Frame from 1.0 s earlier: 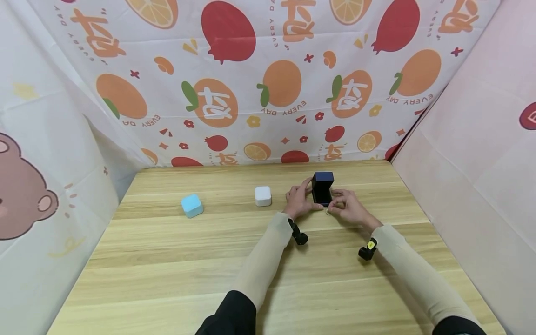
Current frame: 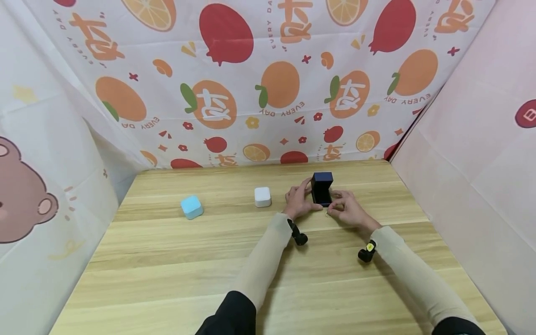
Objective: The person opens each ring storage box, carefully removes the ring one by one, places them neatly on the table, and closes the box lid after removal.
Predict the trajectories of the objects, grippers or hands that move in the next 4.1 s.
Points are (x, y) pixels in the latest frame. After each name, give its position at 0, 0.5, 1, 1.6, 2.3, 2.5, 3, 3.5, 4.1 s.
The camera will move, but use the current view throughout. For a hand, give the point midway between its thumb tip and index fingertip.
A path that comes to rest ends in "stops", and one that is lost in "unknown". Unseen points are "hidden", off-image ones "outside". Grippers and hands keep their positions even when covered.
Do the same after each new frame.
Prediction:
left hand: (303, 191) (303, 192) (303, 192) (303, 192) (301, 194) (299, 194) (296, 184) (277, 174) (254, 165)
right hand: (316, 213) (315, 214) (315, 212) (316, 208) (318, 203) (320, 201) (326, 186) (325, 171) (316, 163)

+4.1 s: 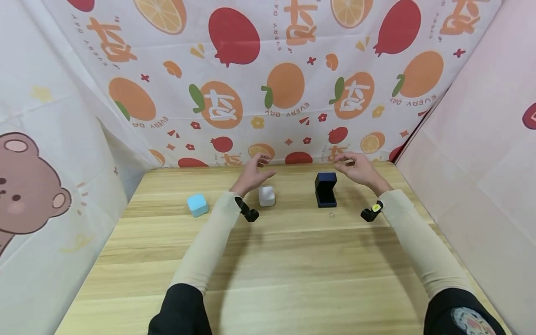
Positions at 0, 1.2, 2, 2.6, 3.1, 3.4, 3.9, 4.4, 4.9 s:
left hand: (259, 165) (238, 177) (240, 184) (243, 191) (246, 195) stops
right hand: (320, 163) (289, 164) (275, 172) (265, 182) (259, 187) (257, 190) (256, 192) (255, 194) (254, 196)

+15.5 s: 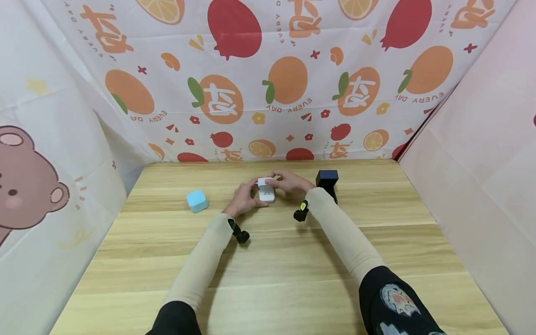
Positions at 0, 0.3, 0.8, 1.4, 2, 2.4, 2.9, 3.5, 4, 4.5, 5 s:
right hand: (253, 183) (253, 182) (253, 182) (253, 181) (253, 181) (253, 180) (252, 179) (254, 176) (258, 167) (256, 164) (255, 173)

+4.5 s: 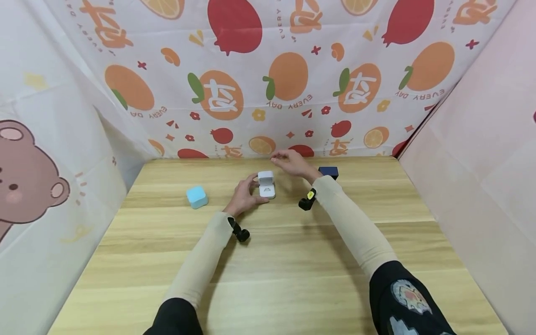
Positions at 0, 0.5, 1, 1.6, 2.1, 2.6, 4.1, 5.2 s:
right hand: (256, 160) (256, 170) (256, 179) (256, 188) stops

